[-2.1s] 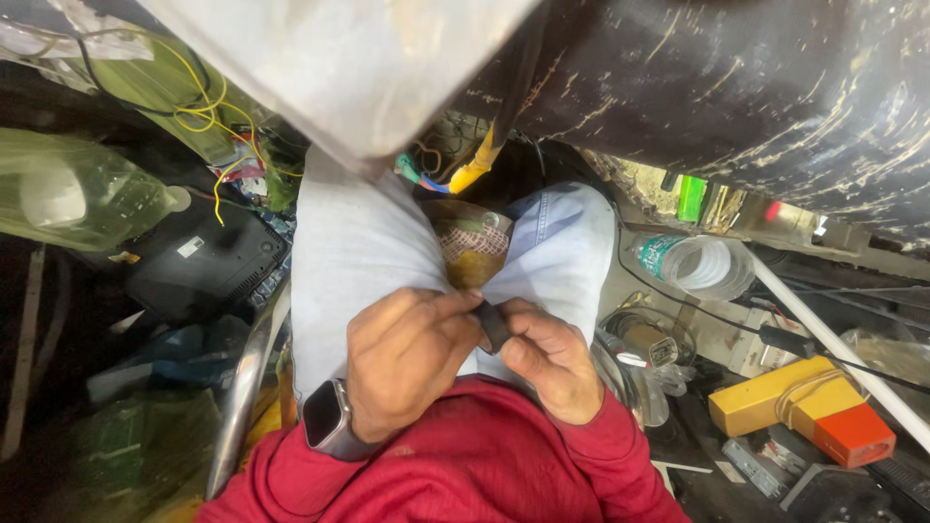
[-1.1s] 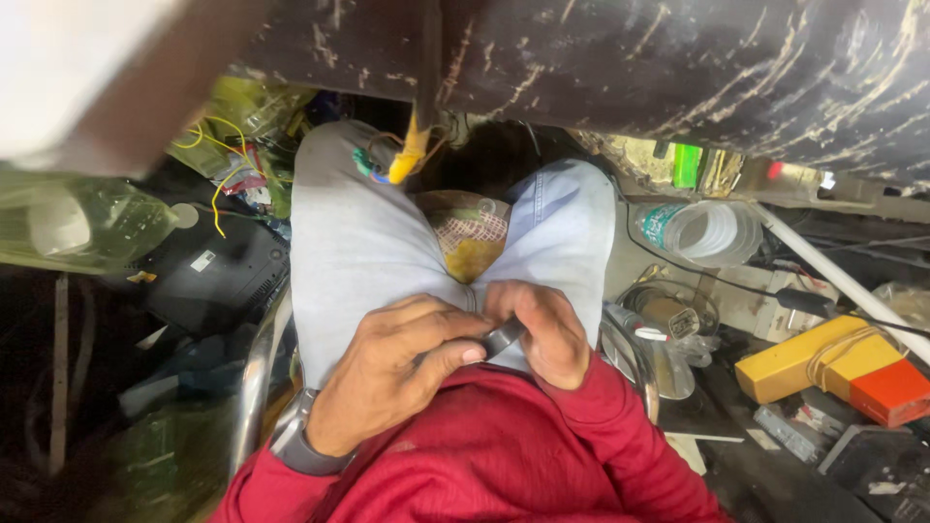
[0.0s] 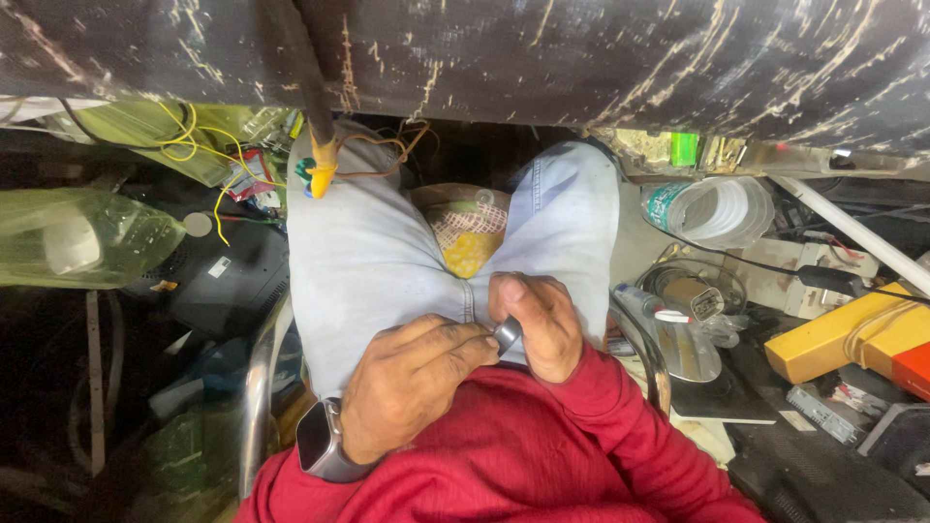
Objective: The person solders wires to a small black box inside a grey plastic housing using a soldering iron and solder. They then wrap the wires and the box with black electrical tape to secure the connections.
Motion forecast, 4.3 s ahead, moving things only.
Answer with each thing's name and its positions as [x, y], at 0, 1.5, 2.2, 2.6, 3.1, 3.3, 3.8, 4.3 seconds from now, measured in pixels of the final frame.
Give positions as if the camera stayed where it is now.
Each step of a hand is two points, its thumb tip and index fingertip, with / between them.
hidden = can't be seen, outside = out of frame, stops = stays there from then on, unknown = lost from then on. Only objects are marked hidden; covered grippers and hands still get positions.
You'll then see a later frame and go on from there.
black electrical tape roll: [506, 336] [466, 335] [472, 339] [478, 342] stops
left hand: [469, 366]/[488, 342] [450, 349]/[449, 320] [461, 360]/[465, 321] [464, 359]/[469, 323] [465, 354]/[469, 320] [463, 353]/[467, 319] [468, 355]/[468, 314] [460, 352]/[464, 324]
right hand: [515, 281]/[509, 322] [494, 337]/[494, 324] [509, 334]/[501, 334] [513, 335]/[506, 336] [500, 341]/[513, 331] [500, 338]/[509, 329] [501, 338]/[505, 331] [508, 335]/[513, 328]

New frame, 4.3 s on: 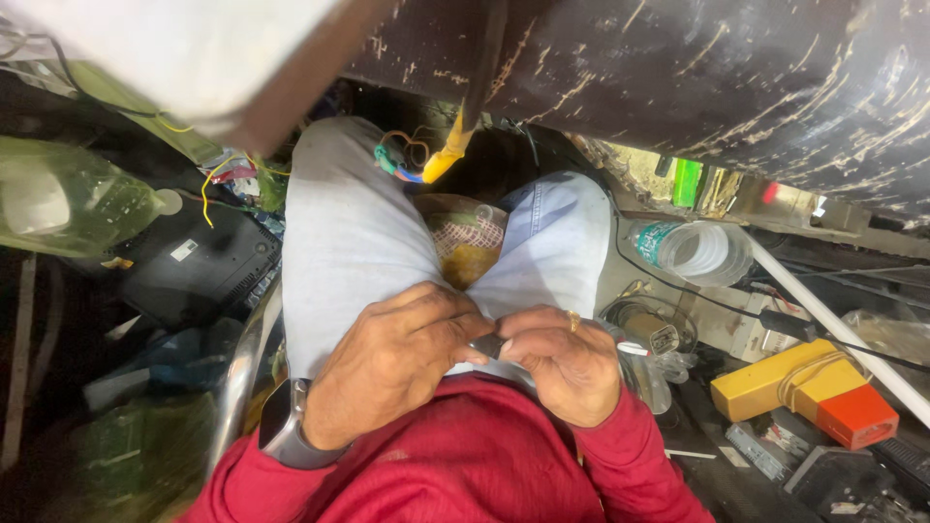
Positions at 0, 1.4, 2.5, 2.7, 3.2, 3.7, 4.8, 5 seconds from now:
black electrical tape roll: [488, 346] [479, 350] [459, 343] [455, 344] [446, 357] [571, 252] outside outside
left hand: [474, 359]/[483, 333] [465, 354]/[472, 330] [457, 340]/[460, 316] [448, 332]/[458, 315] [417, 360]/[422, 321] [409, 303]/[402, 252] [582, 48]/outside unknown
right hand: [508, 348]/[518, 341] [503, 348]/[536, 339] [504, 353]/[533, 362] [505, 360]/[544, 338] [451, 389]/[457, 368] [588, 272]/[609, 236] outside outside

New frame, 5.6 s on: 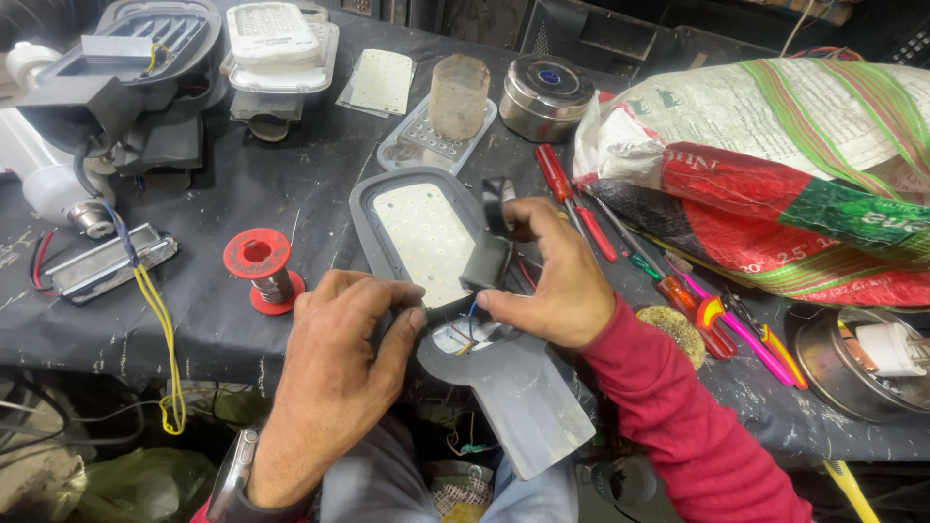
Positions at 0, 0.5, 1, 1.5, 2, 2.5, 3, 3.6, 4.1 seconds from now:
black electrical tape roll: [497, 208] [568, 232] [559, 243] [604, 237] [523, 330] [532, 310] [537, 335] [520, 331] [526, 326]
small black box with wires: [487, 263] [519, 269] [515, 276] [511, 271] [505, 274] [494, 266] [498, 271] [502, 270] [504, 275]
left hand: [419, 324]/[417, 297] [468, 316]/[493, 259] [491, 322]/[506, 237] [486, 310]/[495, 249] [485, 335]/[478, 304] [478, 308]/[473, 301] [488, 344]/[493, 302] [491, 304]/[487, 299] [489, 368]/[482, 326]
right hand: [483, 300]/[500, 214] [513, 308]/[555, 238] [515, 310]/[547, 247] [562, 285]/[574, 248] [527, 375]/[519, 336] [541, 340]/[549, 288] [555, 322]/[545, 295] [554, 360]/[537, 322] [537, 370]/[540, 343]

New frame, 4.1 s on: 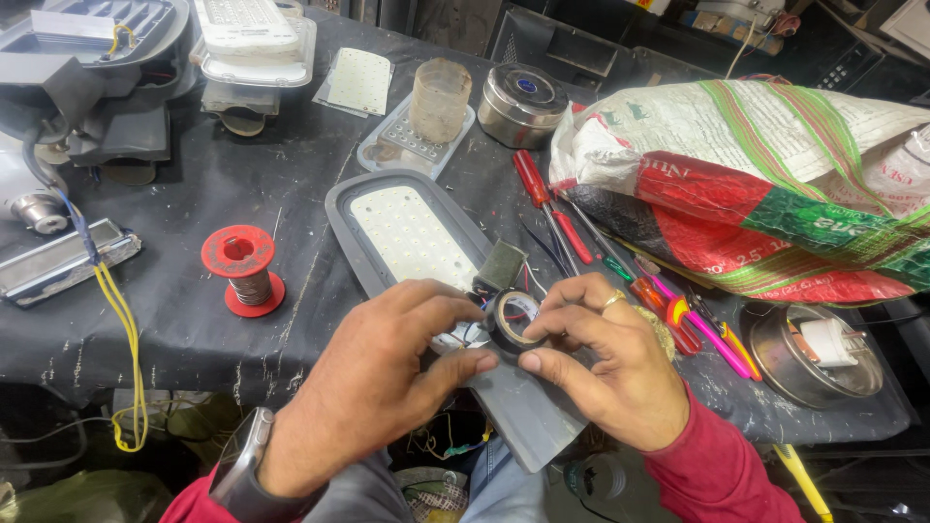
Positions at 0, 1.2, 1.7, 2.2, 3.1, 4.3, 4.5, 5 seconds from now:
black electrical tape roll: [516, 320] [526, 334] [505, 325] [501, 316] stops
small black box with wires: [501, 267] [494, 266] [493, 263] [497, 255] [482, 249] [479, 261] stops
left hand: [486, 359]/[478, 318] [471, 310]/[465, 309] [444, 311]/[468, 302] [446, 310]/[469, 299] [453, 306]/[459, 305] [453, 322]/[450, 320] [450, 323]/[458, 322] [469, 318]/[467, 296]
right hand: [526, 362]/[530, 336] [523, 362]/[540, 340] [490, 358]/[505, 333] [478, 347]/[498, 323] [491, 342]/[502, 320] [499, 325]/[518, 328] [504, 328]/[521, 329] [512, 337]/[524, 332]

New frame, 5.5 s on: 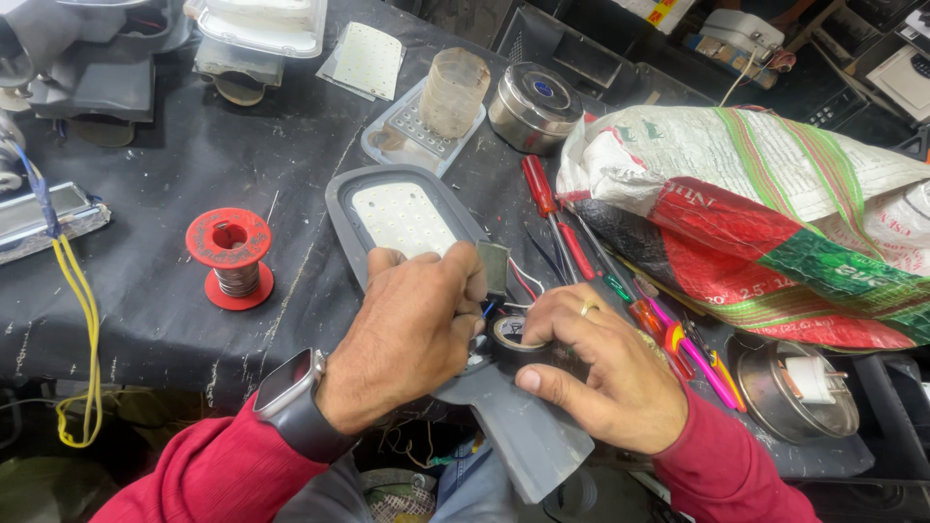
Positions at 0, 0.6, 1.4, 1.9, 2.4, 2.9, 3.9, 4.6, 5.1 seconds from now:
black electrical tape roll: [519, 334] [506, 345] [464, 344] [476, 295] [458, 305] [500, 328] [508, 330] [527, 343] [527, 344]
small black box with wires: [491, 270] [490, 269] [522, 295] [541, 310] [496, 284] [467, 287] [482, 274] [486, 277] [480, 282]
left hand: [471, 322]/[475, 290] [472, 379]/[476, 264] [469, 418]/[479, 269] [462, 323]/[487, 267] [499, 334]/[470, 251] [502, 321]/[473, 291] [471, 334]/[474, 194] [479, 337]/[463, 194] [470, 333]/[448, 198]
right hand: [523, 381]/[532, 349] [503, 377]/[512, 348] [534, 327]/[518, 268] [541, 339]/[536, 292] [512, 306]/[500, 231] [517, 272]/[523, 252] [506, 365]/[513, 339] [498, 377]/[511, 292] [496, 379]/[515, 302]

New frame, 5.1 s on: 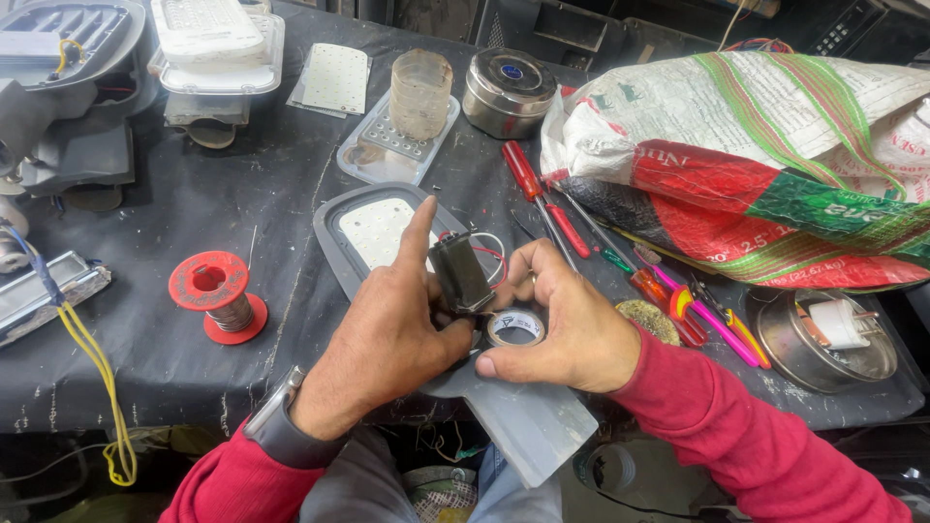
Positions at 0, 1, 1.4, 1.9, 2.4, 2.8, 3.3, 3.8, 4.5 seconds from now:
black electrical tape roll: [516, 330] [518, 330] [522, 334] [480, 349] [460, 340] [443, 324] [465, 278] [437, 284] [496, 303]
small black box with wires: [461, 275] [455, 263] [460, 267] [468, 273] [478, 269] [494, 282] [513, 291] [470, 284] [469, 267]
left hand: [458, 327]/[416, 196] [461, 315]/[435, 218] [461, 323]/[442, 220] [508, 422]/[438, 219] [491, 377]/[429, 213] [464, 366]/[426, 196] [456, 304]/[447, 224] [450, 319]/[431, 247] [494, 289]/[446, 201]
right hand: [488, 369]/[500, 289] [492, 370]/[521, 291] [500, 369]/[519, 287] [531, 331]/[511, 277] [508, 308]/[459, 237] [506, 321]/[476, 273] [516, 312]/[495, 276] [494, 295]/[478, 251] [487, 347]/[492, 265]

